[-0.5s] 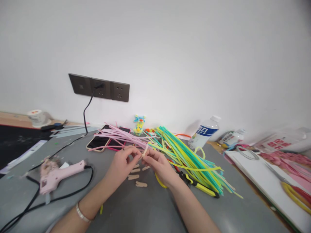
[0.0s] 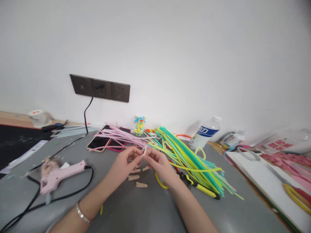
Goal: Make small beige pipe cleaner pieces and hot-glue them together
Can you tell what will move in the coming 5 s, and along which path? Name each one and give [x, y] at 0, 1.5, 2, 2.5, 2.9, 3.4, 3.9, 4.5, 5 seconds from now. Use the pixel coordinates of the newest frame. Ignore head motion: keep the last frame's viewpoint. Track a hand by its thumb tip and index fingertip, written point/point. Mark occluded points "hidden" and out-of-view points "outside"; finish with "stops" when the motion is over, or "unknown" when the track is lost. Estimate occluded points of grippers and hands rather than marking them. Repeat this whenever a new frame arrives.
long beige pipe cleaner: [144, 150] [138, 151] [139, 150] [137, 151] [135, 155] [145, 144] [155, 146] [157, 148] [159, 145]
left hand: [142, 157]/[142, 157] [137, 147]/[134, 150] [136, 146]/[131, 150] [131, 142]/[128, 148] [131, 141]/[129, 145] [136, 144]/[137, 147] [142, 152]/[139, 155] [142, 151]/[139, 154] [135, 167]/[134, 168]
right hand: [142, 156]/[145, 160] [143, 155]/[139, 159] [146, 152]/[141, 156] [142, 156]/[137, 160] [140, 160]/[135, 165] [150, 148]/[147, 152] [151, 149]/[149, 148] [154, 147]/[153, 147] [155, 146]/[155, 143]

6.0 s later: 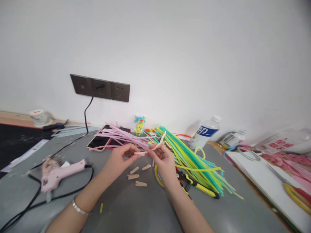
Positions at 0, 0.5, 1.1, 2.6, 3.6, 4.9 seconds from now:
long beige pipe cleaner: [156, 146] [158, 148] [160, 155] [161, 160] [163, 161] [162, 167]
right hand: [147, 150]/[150, 149] [147, 150]/[150, 150] [146, 152]/[146, 153] [148, 154]/[146, 156] [147, 154]/[146, 155] [152, 155]/[150, 158]

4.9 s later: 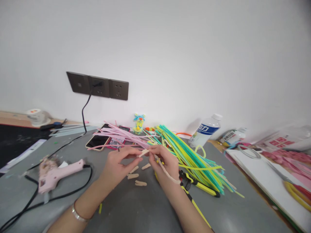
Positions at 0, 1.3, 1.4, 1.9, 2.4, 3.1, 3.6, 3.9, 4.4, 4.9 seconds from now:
long beige pipe cleaner: [162, 166] [162, 163] [162, 163] [159, 172] [159, 170] [162, 168] [152, 158] [152, 160] [152, 161] [148, 163]
left hand: [139, 157]/[141, 155] [136, 154]/[142, 155] [137, 154]/[142, 155] [139, 159]/[146, 161] [140, 159]/[147, 162] [140, 156]/[144, 153] [135, 164]/[143, 153] [138, 154]/[137, 160] [139, 154]/[136, 160] [137, 149]/[136, 153]
right hand: [152, 154]/[149, 157] [149, 152]/[149, 152] [149, 153]/[150, 153] [151, 155]/[151, 160] [151, 154]/[149, 158] [151, 153]/[150, 155] [145, 155]/[142, 156] [142, 156]/[139, 158] [143, 156]/[141, 158] [141, 159]/[137, 157]

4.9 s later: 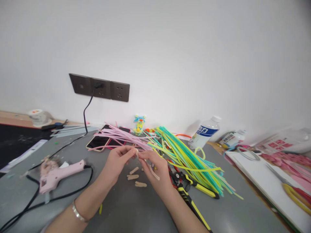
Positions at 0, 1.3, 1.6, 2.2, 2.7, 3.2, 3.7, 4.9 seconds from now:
long beige pipe cleaner: [148, 164] [146, 157] [146, 158] [150, 156] [147, 161] [144, 160] [141, 157] [149, 152]
short folded beige pipe cleaner piece: hidden [139, 181] [139, 181] [134, 176] hidden hidden hidden [141, 155]
left hand: [138, 150]/[136, 154] [147, 175]/[143, 178] [147, 173]/[142, 179] [147, 163]/[137, 169] [142, 153]/[136, 161] [140, 151]/[136, 159] [141, 152]/[138, 157] [137, 157]/[138, 159]
right hand: [141, 160]/[137, 158] [143, 165]/[145, 168] [143, 163]/[144, 165] [144, 159]/[145, 163] [145, 159]/[141, 163] [144, 159]/[141, 163] [140, 159]/[137, 163] [147, 153]/[148, 156]

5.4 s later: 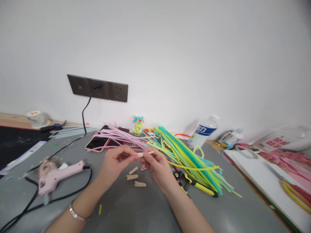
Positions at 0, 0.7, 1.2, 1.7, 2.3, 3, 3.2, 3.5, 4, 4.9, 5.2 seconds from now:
long beige pipe cleaner: [148, 153] [142, 154] [139, 152] [142, 158] [143, 159] [142, 155] [141, 154] [140, 155] [141, 157] [141, 154] [140, 153]
left hand: [138, 156]/[137, 158] [141, 152]/[143, 156] [140, 152]/[141, 156] [142, 160]/[142, 169] [143, 161]/[143, 165] [140, 157]/[138, 163] [140, 158]/[137, 163] [140, 158]/[138, 163] [140, 159]/[139, 165] [138, 158]/[137, 162] [138, 157]/[136, 161]
right hand: [145, 153]/[144, 158] [145, 156]/[143, 162] [142, 157]/[139, 161] [138, 164]/[145, 159] [141, 156]/[145, 156] [139, 158]/[141, 155] [140, 156]/[142, 155] [141, 154]/[142, 158] [142, 155]/[142, 160] stops

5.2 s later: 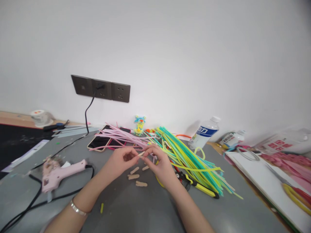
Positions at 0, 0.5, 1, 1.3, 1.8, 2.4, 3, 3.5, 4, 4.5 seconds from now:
left hand: [139, 157]/[138, 161] [139, 156]/[138, 161] [138, 155]/[138, 161] [138, 156]/[138, 161] [138, 156]/[139, 161] [139, 156]/[140, 163] [140, 158]/[141, 163] [138, 158]/[136, 164] [140, 156]/[139, 161] [140, 154]/[141, 153]
right hand: [143, 157]/[145, 160] [143, 157]/[145, 160] [144, 156]/[146, 158] [144, 156]/[146, 159] [144, 156]/[145, 159] [143, 157]/[145, 150] [141, 156]/[141, 159] [142, 154]/[143, 161] [144, 153]/[142, 153] [144, 154]/[143, 152]

